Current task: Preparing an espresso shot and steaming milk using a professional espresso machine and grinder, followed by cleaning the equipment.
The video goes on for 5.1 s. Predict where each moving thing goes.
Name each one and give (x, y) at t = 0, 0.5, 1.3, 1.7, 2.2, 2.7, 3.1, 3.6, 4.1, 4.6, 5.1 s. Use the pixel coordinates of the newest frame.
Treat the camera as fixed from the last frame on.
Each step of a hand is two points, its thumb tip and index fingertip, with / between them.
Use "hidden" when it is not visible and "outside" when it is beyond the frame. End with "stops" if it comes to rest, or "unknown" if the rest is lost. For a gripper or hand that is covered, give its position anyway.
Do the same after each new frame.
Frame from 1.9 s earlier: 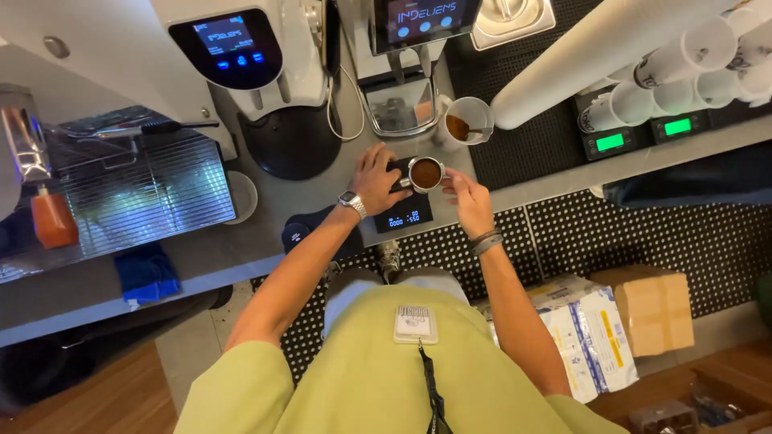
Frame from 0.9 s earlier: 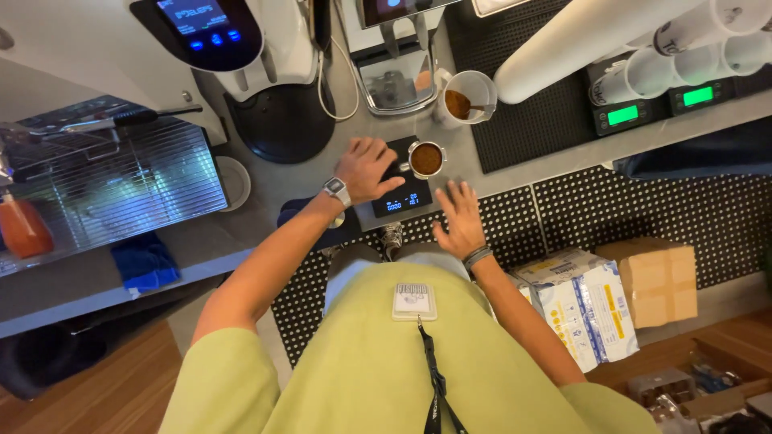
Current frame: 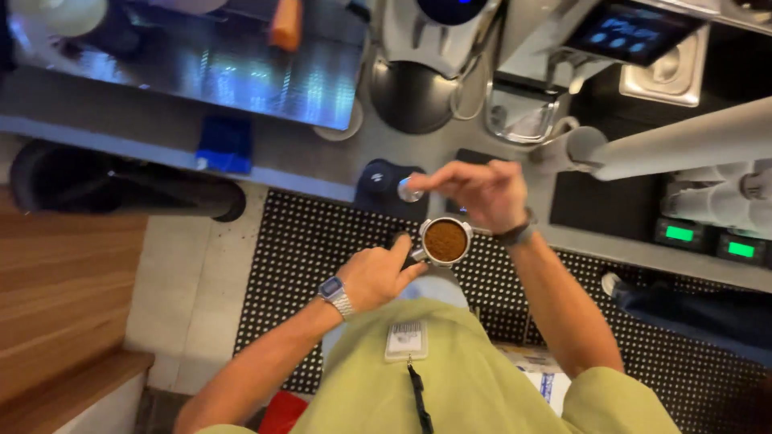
black-handled portafilter: (434, 245) (378, 230) (376, 228) (377, 229) (377, 231) (376, 230) (375, 228) (376, 233) (377, 231) (353, 218) (247, 128)
silver metal tamper: (410, 189) (410, 189) (408, 201) (384, 208) (381, 210) (380, 209) (381, 208) (379, 208) (376, 209) (406, 179) (408, 190)
left hand: (424, 263)/(403, 251) (371, 250)/(355, 241) (365, 257)/(367, 240) (365, 249)/(367, 236) (367, 242)/(367, 234) (366, 241)/(366, 232) (363, 244)/(364, 237) (371, 247)/(368, 238) (371, 241)/(370, 237) (331, 238)/(341, 240) (220, 162)/(217, 144)
right hand: (502, 160)/(423, 180) (434, 138)/(427, 124) (403, 205)/(413, 203) (388, 211)/(397, 201) (391, 218)/(402, 208) (388, 216)/(398, 205) (391, 212)/(388, 191) (384, 213)/(379, 208) (376, 216)/(374, 201) (399, 181)/(399, 172) (215, 166)/(209, 164)

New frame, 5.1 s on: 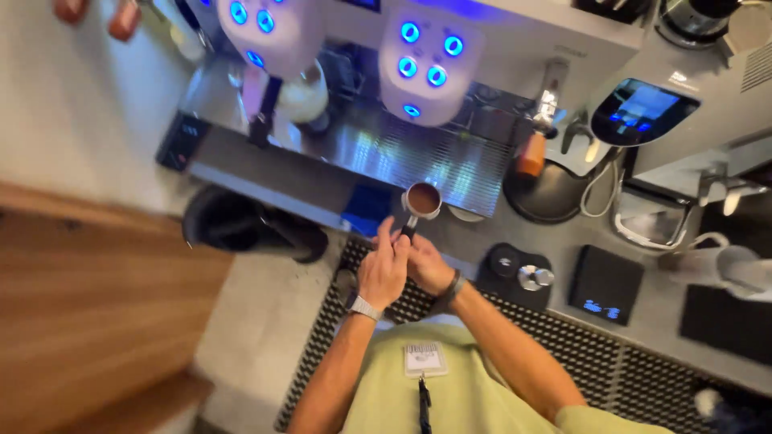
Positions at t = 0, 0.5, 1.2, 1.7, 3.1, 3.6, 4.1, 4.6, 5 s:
black-handled portafilter: (417, 210) (368, 146) (373, 156) (390, 155) (402, 165) stops
black-handled portafilter: (263, 115) (263, 115) (263, 115) (263, 115) (263, 115) (224, 93) (315, 156) (362, 221) (361, 220)
translucent plastic milk jug: (304, 99) (293, 99) (301, 98) (319, 116) (417, 146) stops
left hand: (404, 240)/(393, 221) (293, 131)/(274, 116) (299, 114)/(303, 133) (311, 138)/(316, 163) (339, 165)/(336, 161) (172, 115)/(169, 115) (249, 57)/(239, 70) (240, 60)/(220, 52) (238, 78)/(222, 54)
right hand: (393, 242)/(385, 238) (369, 129)/(374, 127) (378, 123)/(377, 127) (416, 128)/(381, 143) (292, 131)/(298, 119) (246, 63)/(238, 75) (295, 181)/(299, 197) (344, 241)/(348, 254) (343, 242)/(353, 253)

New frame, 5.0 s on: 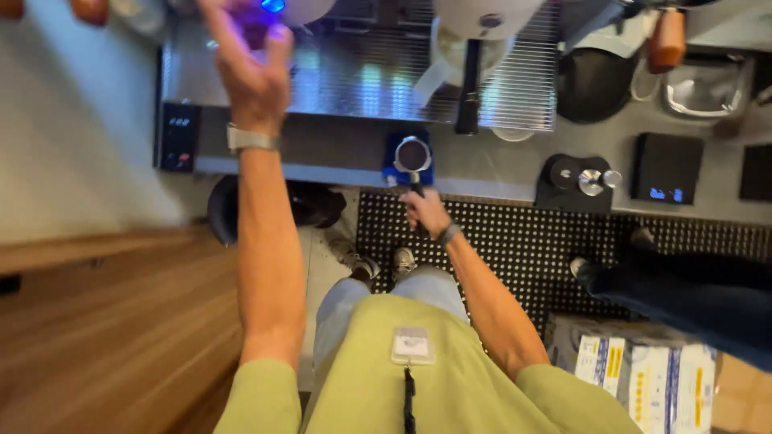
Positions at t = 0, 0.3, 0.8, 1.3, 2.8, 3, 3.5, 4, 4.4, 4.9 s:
black-handled portafilter: (414, 168) (380, 187) (258, 209) (262, 202) (317, 239) (331, 237) (344, 222) (351, 224) (353, 238) (349, 237)
dark grey cleaning cloth: (323, 205) (323, 205) hidden hidden (310, 205) (308, 203) (313, 221) (311, 210) (317, 221) (317, 227)
left hand: (276, 30)/outside (298, 225)/(328, 247) (216, 240)/(217, 232) (219, 230)/(216, 221) (324, 218)/(316, 218) (322, 198)/(317, 198) (317, 231)/(318, 240) (329, 236)/(315, 210) (314, 234)/(314, 227) (337, 242)/(321, 210)
right hand: (401, 196)/(415, 206) (382, 205)/(381, 217) (266, 229)/(275, 223) (268, 221)/(279, 209) (327, 246)/(302, 260) (340, 245)/(315, 259) (353, 227)/(339, 242) (343, 238)/(352, 245) (358, 245)/(350, 261) (339, 255)/(350, 260)

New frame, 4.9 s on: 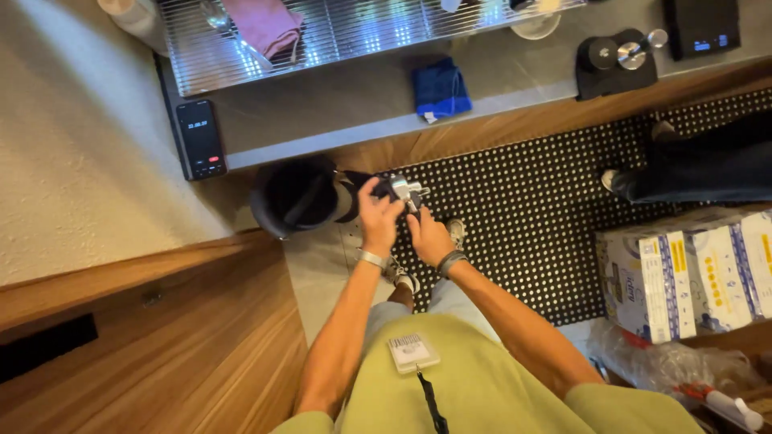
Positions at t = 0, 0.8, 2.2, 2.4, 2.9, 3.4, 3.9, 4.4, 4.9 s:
black-handled portafilter: (410, 197) (434, 193) (441, 206) (433, 207) (439, 190) (449, 205) (446, 207) (440, 202) (435, 193)
dark grey cleaning cloth: (381, 190) (399, 201) (396, 208) (411, 191) (404, 174) (404, 207) (357, 193) (353, 185) (374, 193)
left hand: (402, 203)/(375, 178) (396, 188)/(392, 188) (397, 197)/(388, 192) (416, 193)/(407, 173) (427, 202)/(418, 151) (404, 206)/(402, 197) (389, 217)/(379, 212) (363, 181)/(360, 188) (370, 196)/(372, 201)
right hand: (408, 216)/(416, 221) (443, 203)/(434, 220) (449, 209)/(454, 244) (440, 214)/(430, 230) (432, 205)/(431, 218) (460, 218)/(447, 234) (453, 221)/(444, 235) (448, 216)/(438, 230) (442, 206)/(439, 218)

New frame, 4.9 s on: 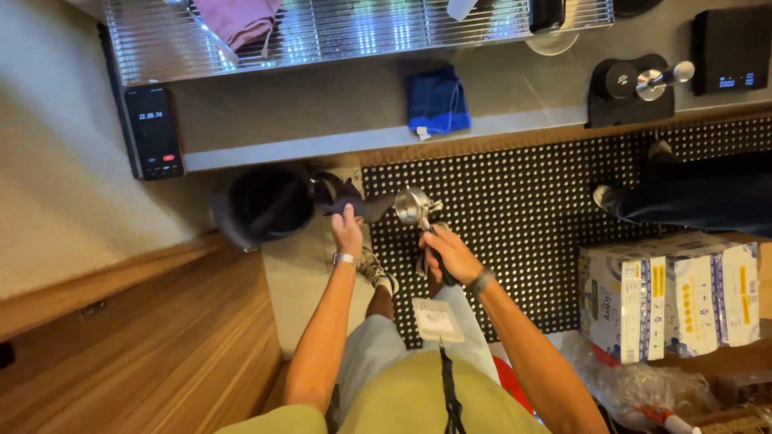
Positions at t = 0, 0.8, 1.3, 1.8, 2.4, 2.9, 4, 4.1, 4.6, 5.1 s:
black-handled portafilter: (420, 217) (399, 211) (456, 239) (650, 180) outside outside outside outside outside outside
dark grey cleaning cloth: (355, 203) (356, 184) (367, 197) (338, 191) stops
left hand: (350, 205)/(352, 210) (362, 220)/(352, 195) (375, 223)/(361, 203) (551, 213)/(547, 220) outside outside/(756, 17) (674, 75)/(670, 61) (677, 72)/(676, 58) (711, 31)/(703, 30) (771, 35)/(760, 11)
right hand: (425, 233)/(422, 245) (417, 226)/(423, 211) (469, 245)/(444, 266) (601, 201)/(581, 218) outside/(741, 112) outside outside outside (758, 73)/(751, 74) outside

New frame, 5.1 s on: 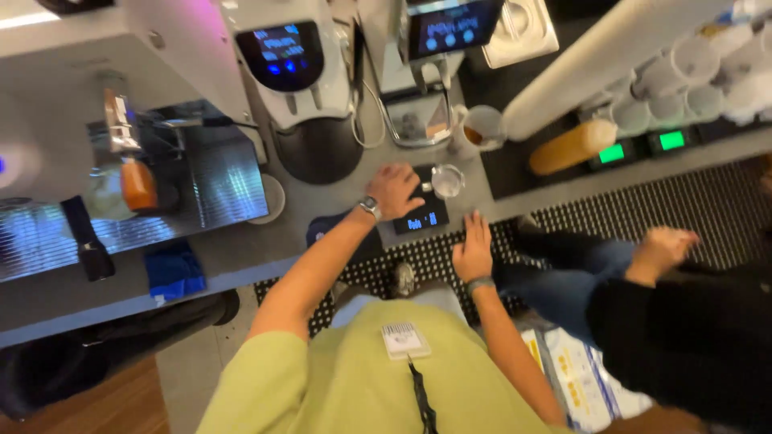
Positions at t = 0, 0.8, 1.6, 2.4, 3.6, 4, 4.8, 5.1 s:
black-handled portafilter: (438, 183) (308, 119) (310, 136) stops
silver metal tamper: (355, 235) (355, 235) (344, 231) (346, 235) (332, 232) stops
flat brush with pale handle: hidden hidden hidden hidden hidden hidden (160, 296) (262, 288)
left hand: (423, 200)/(413, 183) (322, 132)/(315, 129) (316, 211)/(319, 201) (285, 280)/(285, 272) (200, 216)/(193, 209) (161, 242)/(156, 241) (156, 342)/(151, 330) (193, 329)/(196, 311)
right hand: (463, 243)/(465, 216) (363, 239)/(353, 214) (339, 234)/(342, 227) (346, 240)/(346, 229) (305, 316)/(305, 305) (274, 325)/(272, 316) (192, 343)/(162, 324) (238, 298)/(247, 290)

